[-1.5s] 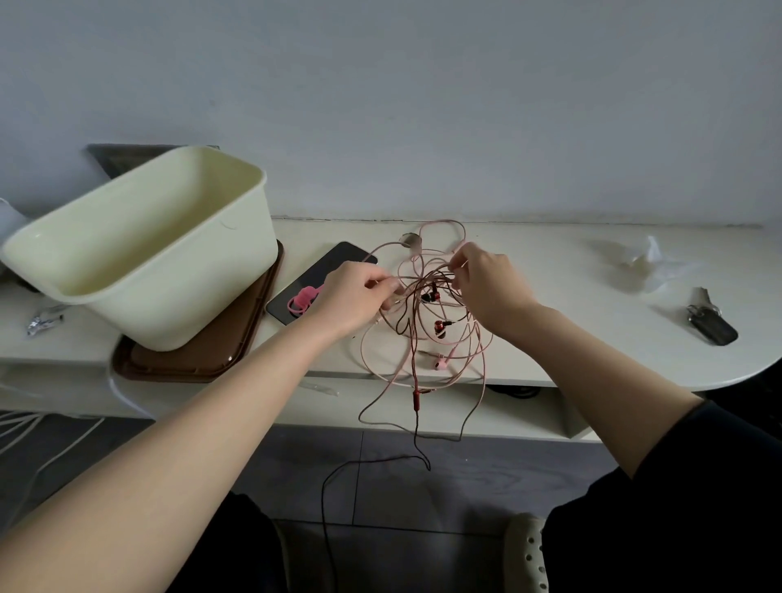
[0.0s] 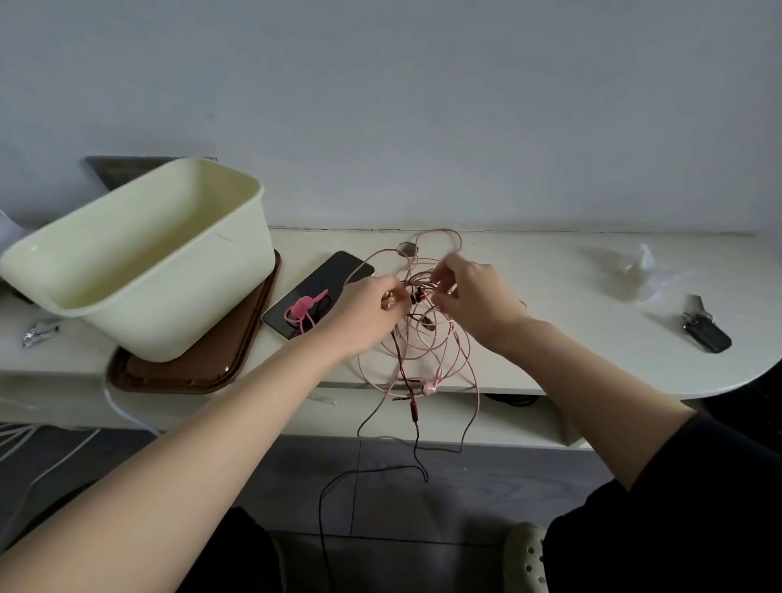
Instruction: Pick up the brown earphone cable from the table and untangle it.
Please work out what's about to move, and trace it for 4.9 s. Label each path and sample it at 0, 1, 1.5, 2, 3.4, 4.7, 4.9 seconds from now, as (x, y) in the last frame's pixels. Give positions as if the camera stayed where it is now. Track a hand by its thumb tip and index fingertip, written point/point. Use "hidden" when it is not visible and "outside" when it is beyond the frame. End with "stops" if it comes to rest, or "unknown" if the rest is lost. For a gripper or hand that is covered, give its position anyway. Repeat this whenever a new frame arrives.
left hand: (408, 296)/(408, 301) (391, 268)/(396, 280) (394, 282)/(396, 296) (388, 271)/(390, 283) (395, 276)/(393, 297) (387, 284)/(389, 288) (387, 282)/(391, 288)
right hand: (437, 292)/(433, 278) (419, 287)/(425, 302) (411, 303)/(412, 297) (422, 284)/(416, 298) (444, 290)/(441, 300) (433, 281)/(440, 308) (440, 281)/(446, 306)

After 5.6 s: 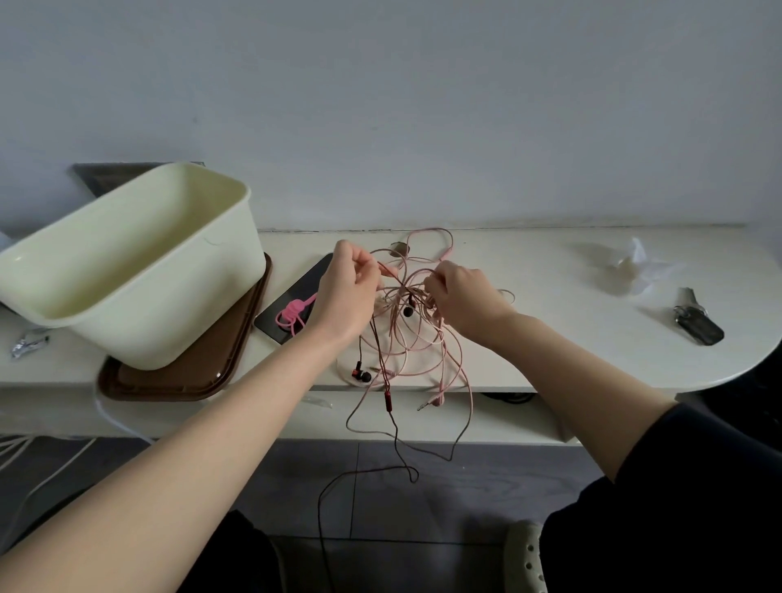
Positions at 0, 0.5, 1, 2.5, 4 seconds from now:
brown earphone cable: (382, 340) (382, 365) stops
left hand: (368, 256)/(372, 262) (393, 303)/(395, 309) (406, 325)/(395, 330) (395, 324)/(391, 328) (388, 296)/(388, 308)
right hand: (432, 276)/(436, 293) (430, 319)/(412, 322) (428, 309)/(417, 297) (419, 299)/(411, 301) (410, 294)/(408, 297)

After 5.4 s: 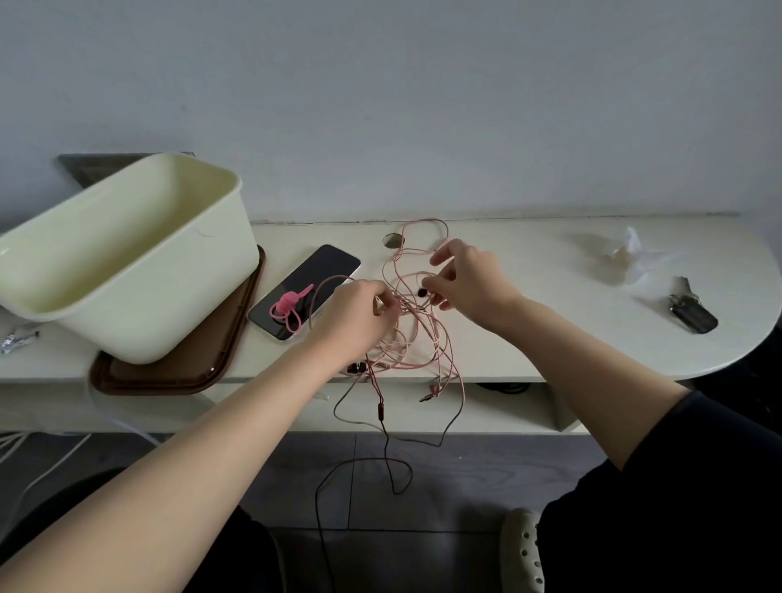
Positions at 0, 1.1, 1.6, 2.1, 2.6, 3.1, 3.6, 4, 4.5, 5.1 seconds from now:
left hand: (397, 303)/(395, 310) (399, 293)/(395, 292) (399, 296)/(396, 287) (401, 275)/(402, 281) (371, 258)/(371, 266) (397, 272)/(396, 284) (393, 292)/(394, 293) (390, 287)/(388, 294) (401, 289)/(395, 299) (404, 295)/(394, 288)
right hand: (422, 278)/(429, 266) (418, 293)/(420, 290) (432, 281)/(430, 296) (444, 279)/(433, 283) (448, 266)/(439, 254) (429, 288)/(428, 291) (415, 299)/(409, 295) (416, 290)/(404, 287) (408, 288)/(411, 301) (441, 282)/(439, 251)

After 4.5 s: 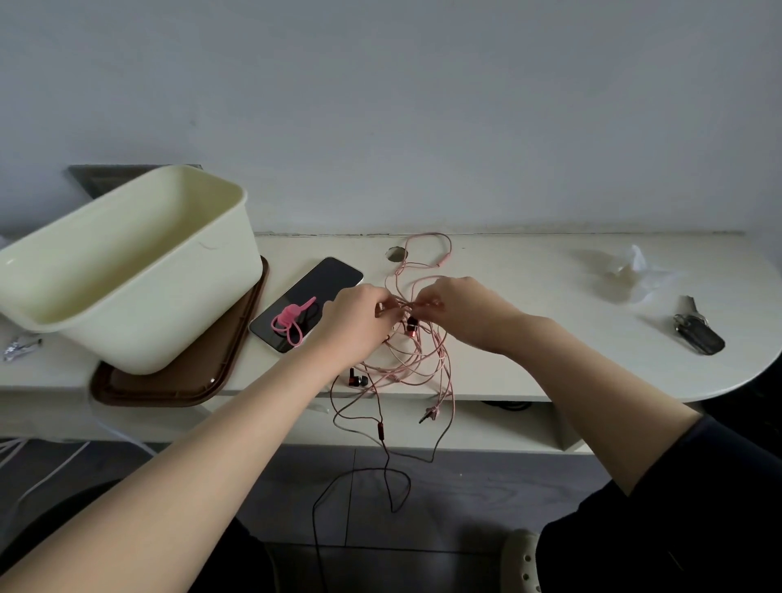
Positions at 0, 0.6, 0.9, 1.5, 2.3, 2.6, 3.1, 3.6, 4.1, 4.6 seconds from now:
pink earphone cable: (418, 341) (420, 325) (416, 334) (417, 334) (418, 326) (422, 333) stops
left hand: (403, 305)/(397, 314) (405, 310)/(396, 303) (398, 320)/(389, 311) (416, 319)/(400, 303) (375, 278)/(385, 289) (404, 296)/(397, 306) (409, 300)/(405, 304) (406, 297)/(401, 299) (405, 292)/(400, 291) (405, 289)/(402, 292)
right hand: (410, 304)/(413, 317) (444, 297)/(442, 267) (433, 312)/(418, 305) (424, 311)/(422, 309) (442, 289)/(427, 290) (423, 306)/(424, 314) (405, 307)/(406, 317) (409, 310)/(410, 321) (414, 282)/(409, 307) (411, 299)/(406, 307)

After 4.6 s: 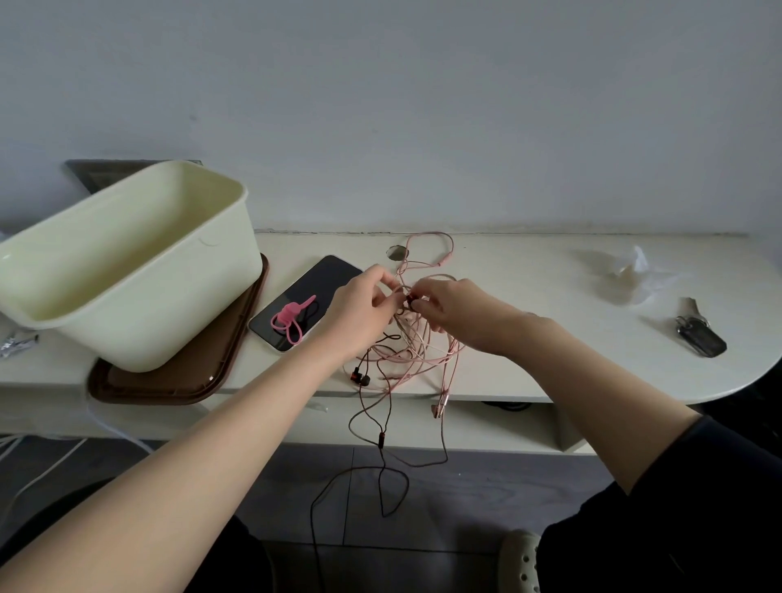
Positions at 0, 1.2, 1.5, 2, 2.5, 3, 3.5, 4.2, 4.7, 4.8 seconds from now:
brown earphone cable: (384, 370) (392, 367) (393, 369) (401, 351) (401, 359) (402, 362) (406, 379) (391, 383) (378, 367) (375, 363)
pink earphone cable: (423, 335) (428, 328) (431, 334) (436, 313) (449, 308) (457, 293) (457, 293) (457, 293) (452, 300) (451, 301)
left hand: (406, 288)/(403, 291) (388, 293)/(399, 299) (395, 307)/(401, 305) (392, 258)/(396, 266) (388, 278)/(390, 290) (397, 262)/(410, 267) (407, 347)/(395, 343) (388, 350)/(391, 352) (402, 359)/(383, 352) (394, 372)/(367, 344)
right hand: (413, 298)/(407, 306) (432, 303)/(429, 296) (422, 328)/(421, 321) (443, 276)/(438, 268) (481, 291)/(473, 299) (394, 320)/(401, 298) (433, 296)/(430, 316) (412, 368)/(415, 348) (421, 337)/(417, 345) (421, 336)/(421, 346)

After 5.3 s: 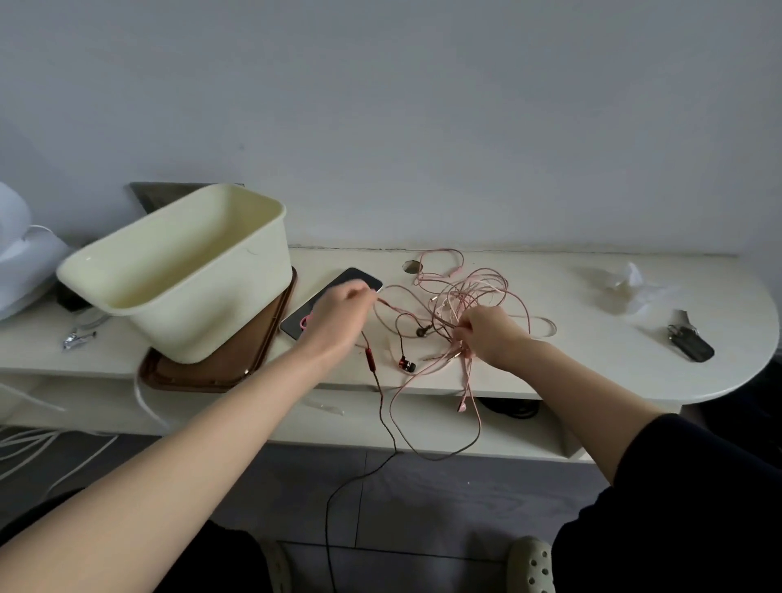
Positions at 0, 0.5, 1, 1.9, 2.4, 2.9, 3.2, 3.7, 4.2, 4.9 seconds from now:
brown earphone cable: (376, 350) (389, 353) (428, 351) (442, 318) (435, 308) (430, 275) (386, 311) (377, 351) (385, 315) (394, 319)
pink earphone cable: (463, 306) (446, 347) stops
left hand: (372, 293)/(363, 307) (391, 271)/(403, 281) (397, 281)/(410, 268) (391, 305)/(411, 338) (393, 344)/(409, 383) (342, 262)/(365, 275) (313, 228)/(345, 216) (384, 313)/(411, 338) (370, 262)/(405, 253) (401, 286)/(423, 302)
right hand: (459, 326)/(465, 340) (404, 311)/(385, 312) (394, 264)/(404, 301) (443, 354)/(458, 354) (471, 255)/(478, 284) (479, 271)/(476, 297) (416, 332)/(411, 346) (372, 304)/(402, 322) (408, 275)/(395, 304) (407, 294)/(412, 319)

